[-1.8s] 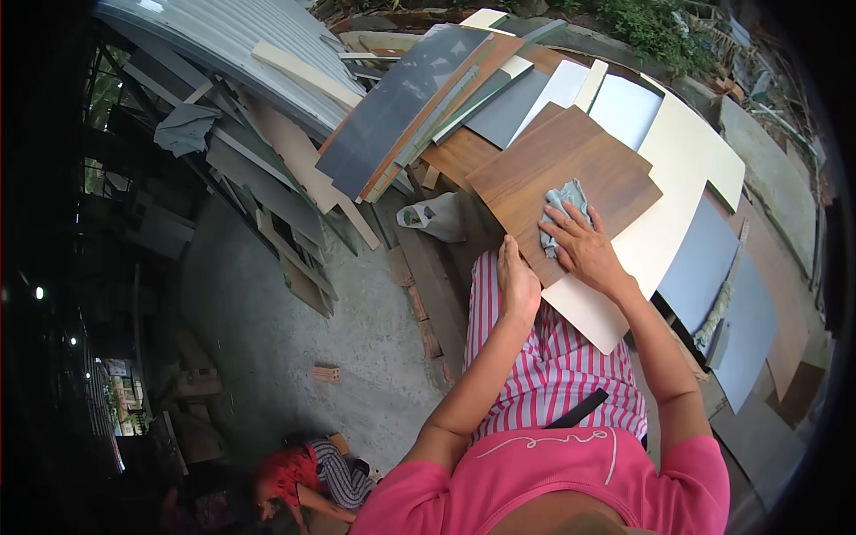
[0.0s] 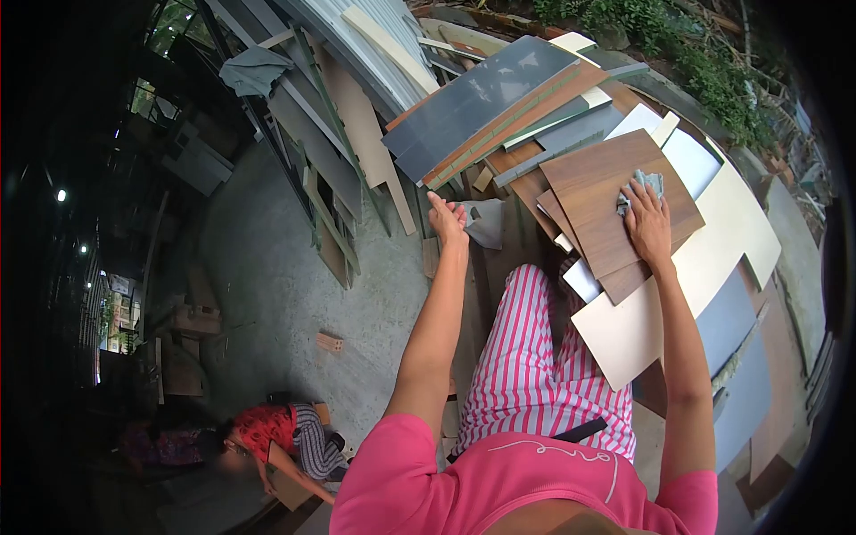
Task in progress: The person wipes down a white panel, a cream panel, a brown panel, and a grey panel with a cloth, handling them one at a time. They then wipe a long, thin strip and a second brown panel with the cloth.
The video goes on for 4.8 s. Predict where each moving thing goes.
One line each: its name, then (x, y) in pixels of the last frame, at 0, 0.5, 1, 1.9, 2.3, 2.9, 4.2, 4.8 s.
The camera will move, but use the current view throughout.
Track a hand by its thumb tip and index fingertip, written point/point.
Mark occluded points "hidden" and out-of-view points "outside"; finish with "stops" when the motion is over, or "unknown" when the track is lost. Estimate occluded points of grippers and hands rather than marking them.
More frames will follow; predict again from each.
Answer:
long dark grey panel: (484, 104) (486, 103) (487, 94) (609, 210) (638, 223) (640, 221) (608, 234) (626, 243)
light blue-grey wiping cloth: (642, 190) (642, 191) (644, 190) (685, 258) (577, 257) (541, 260) (637, 219) (597, 237)
left hand: (431, 189)/(445, 198) (407, 161)/(415, 172) (394, 130)/(408, 134) (522, 247)/(536, 241) (527, 265)/(549, 264) (515, 269)/(547, 266) (527, 269)/(535, 258) (513, 282)/(517, 265)
right hand: (632, 209)/(628, 187) (633, 209)/(630, 187) (632, 208)/(630, 188) (695, 260)/(693, 243) (587, 281)/(579, 256) (561, 282)/(547, 256) (636, 238)/(632, 218) (615, 246)/(599, 224)

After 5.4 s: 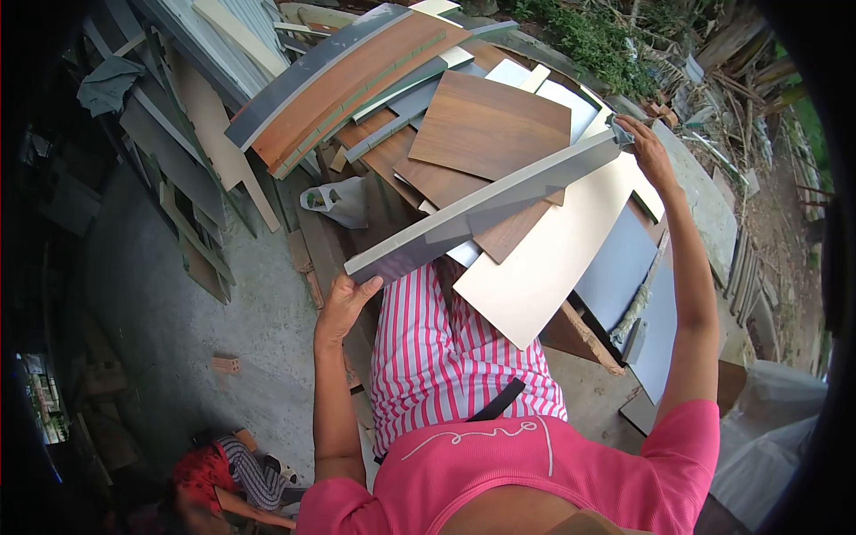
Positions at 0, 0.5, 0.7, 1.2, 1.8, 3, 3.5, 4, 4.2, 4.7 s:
long dark grey panel: (492, 207) (508, 244) (515, 251) (495, 220) (494, 213) (494, 220) (488, 221) (486, 229) stops
light blue-grey wiping cloth: (621, 131) (638, 160) (638, 185) (617, 155) (388, 316) (578, 119) (584, 120) stops
left hand: (379, 279)/(380, 258) (328, 298)/(363, 270) (378, 301)/(412, 297) (379, 293)/(396, 281) (365, 291)/(394, 277) (367, 287)/(393, 274) (376, 287)/(402, 274) stops
right hand: (627, 144)/(617, 120) (647, 173)/(635, 154) (636, 197)/(639, 173) (624, 167)/(620, 143) (413, 314)/(385, 296) (576, 127)/(582, 110) (580, 128)/(590, 115) (583, 128)/(595, 119) stops

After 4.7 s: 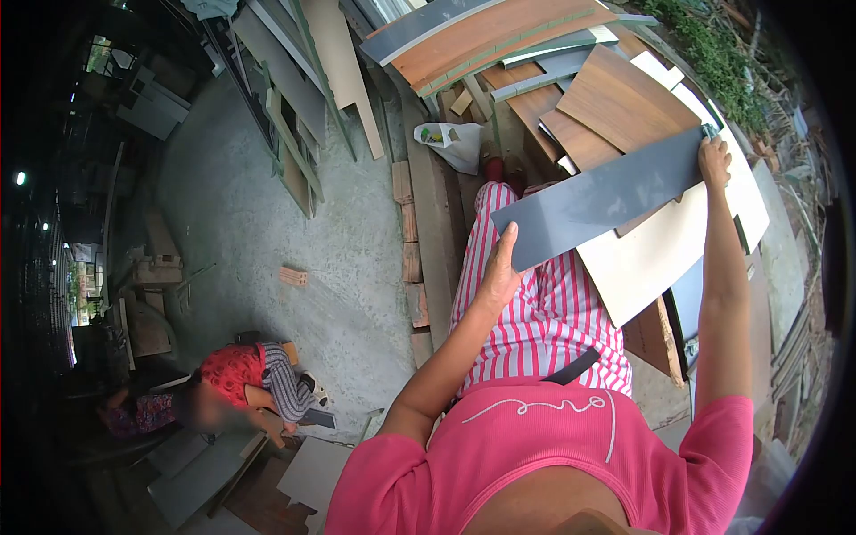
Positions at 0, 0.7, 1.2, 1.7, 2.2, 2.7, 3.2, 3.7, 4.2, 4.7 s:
long dark grey panel: (609, 198) (615, 195) (627, 195) (629, 193) (635, 191) (634, 191) (645, 186) (647, 181) (635, 193) (641, 189)
light blue-grey wiping cloth: (709, 132) (710, 133) (711, 136) (644, 127) (661, 128) (688, 128) (592, 192) (603, 169) (689, 118) (707, 115)
left hand: (510, 225)/(528, 219) (515, 231)/(534, 225) (519, 233)/(537, 229) (531, 247)/(542, 241) (531, 248)/(544, 247) (524, 232)/(534, 226) (534, 247)/(544, 244) (535, 244)/(546, 247) (534, 247)/(545, 246) (536, 245)/(551, 242)
right hand: (706, 138)/(717, 136) (707, 138)/(718, 135) (713, 146)/(720, 137) (653, 158)/(649, 143) (671, 142)/(670, 126) (685, 148)/(693, 135) (601, 226)/(602, 193) (608, 201)/(615, 167) (684, 128)/(693, 117) (699, 119)/(710, 114)

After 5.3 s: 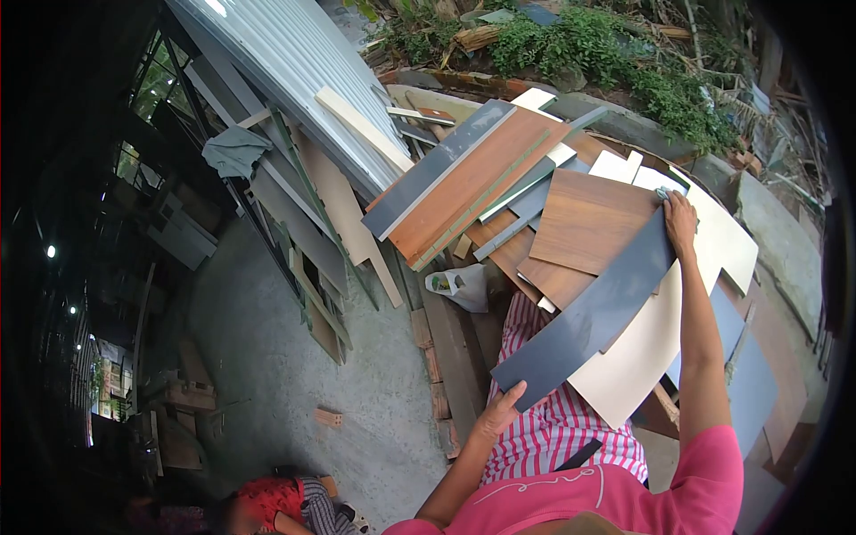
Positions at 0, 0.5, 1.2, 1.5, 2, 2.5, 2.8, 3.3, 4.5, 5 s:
long dark grey panel: (602, 308) (592, 311) (637, 345) (627, 342) (593, 299) (588, 306) (585, 311) (590, 304) (601, 329) (606, 331)
light blue-grey wiping cloth: (663, 195) (678, 207) (707, 230) (701, 227) (678, 193) (503, 382) (576, 296) (642, 211) (695, 211) (695, 242)
left hand: (522, 381)/(541, 374) (512, 379)/(530, 366) (535, 421)/(547, 389) (533, 426)/(540, 398) (526, 396)/(521, 373) (523, 398)/(519, 382) (525, 391)/(523, 368) (526, 392)/(523, 369) (513, 400)/(536, 386) (518, 400)/(535, 391)
right hand: (667, 202)/(670, 192) (684, 213)/(686, 207) (725, 230)/(712, 224) (715, 220)/(701, 217) (683, 187)/(677, 185) (533, 393)/(512, 391) (597, 313)/(580, 306) (655, 224)/(646, 211) (700, 224)/(697, 219) (697, 241)/(692, 239)

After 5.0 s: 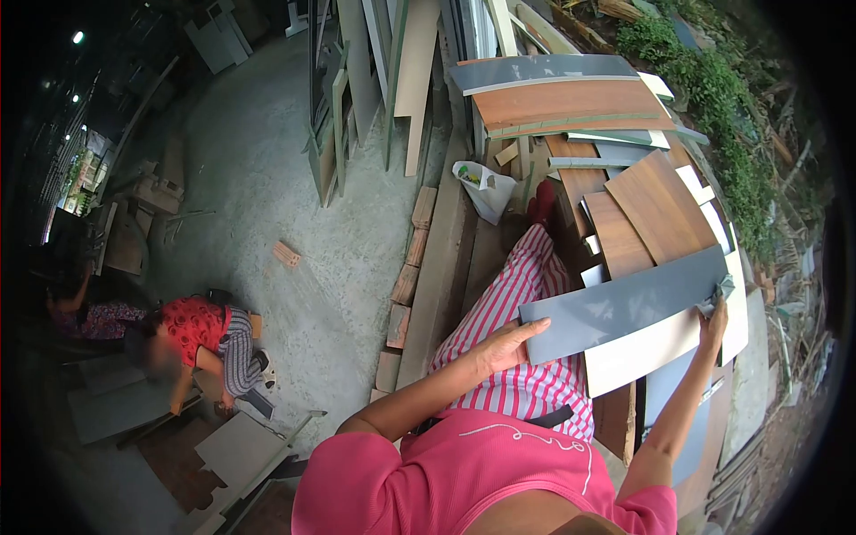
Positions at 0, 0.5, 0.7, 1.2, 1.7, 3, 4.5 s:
long dark grey panel: (629, 305) (627, 284) (635, 279) (630, 286) (636, 279) (670, 276) (672, 294)
light blue-grey wiping cloth: (720, 293) (713, 259) (568, 297) (727, 260) (560, 300) (598, 262) (620, 306)
left hand: (545, 318)/(556, 319) (550, 298)/(560, 299) (548, 295)/(560, 295) (554, 300)/(560, 300) (548, 302)/(557, 300) (577, 305)/(578, 278) (556, 338)/(569, 305)
right hand: (723, 294)/(718, 289) (705, 271)/(705, 268) (593, 319)/(589, 301) (716, 270)/(720, 263) (584, 316)/(579, 293) (617, 293)/(617, 268) (623, 316)/(627, 293)

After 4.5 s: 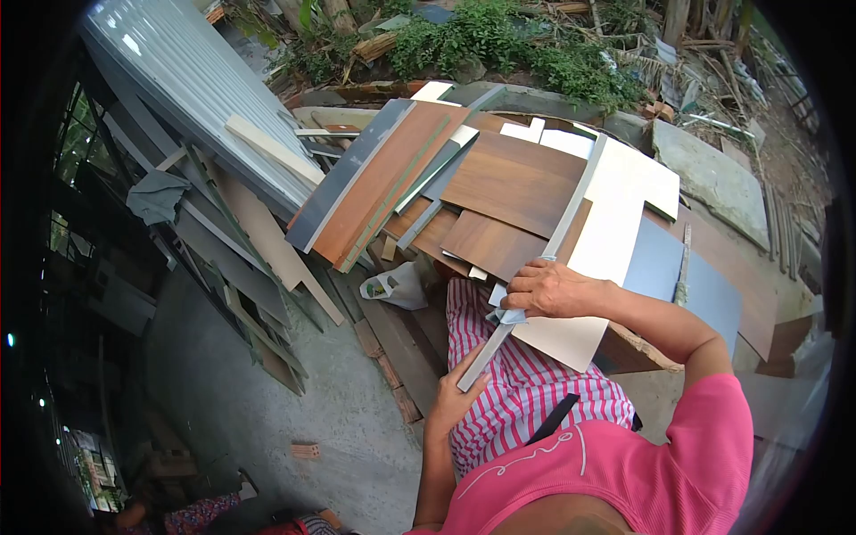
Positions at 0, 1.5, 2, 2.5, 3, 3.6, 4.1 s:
long dark grey panel: (551, 254) (563, 288) (566, 284) (558, 290) (554, 299) (532, 282) (533, 275)
light blue-grey wiping cloth: (512, 313) (581, 198) (508, 324) (601, 171) (604, 172) (572, 154) (493, 294)
left hand: (490, 377)/(479, 346) (488, 377)/(502, 368) (483, 378)/(496, 370) (473, 372)/(484, 363) (452, 364)/(477, 357) (434, 357)/(459, 349) (442, 362)/(468, 355)
right hand: (524, 316)/(508, 300) (589, 220)/(587, 200) (527, 347)/(505, 322) (608, 188)/(607, 166) (608, 176)/(615, 173) (580, 168)/(581, 151) (518, 311)/(500, 286)

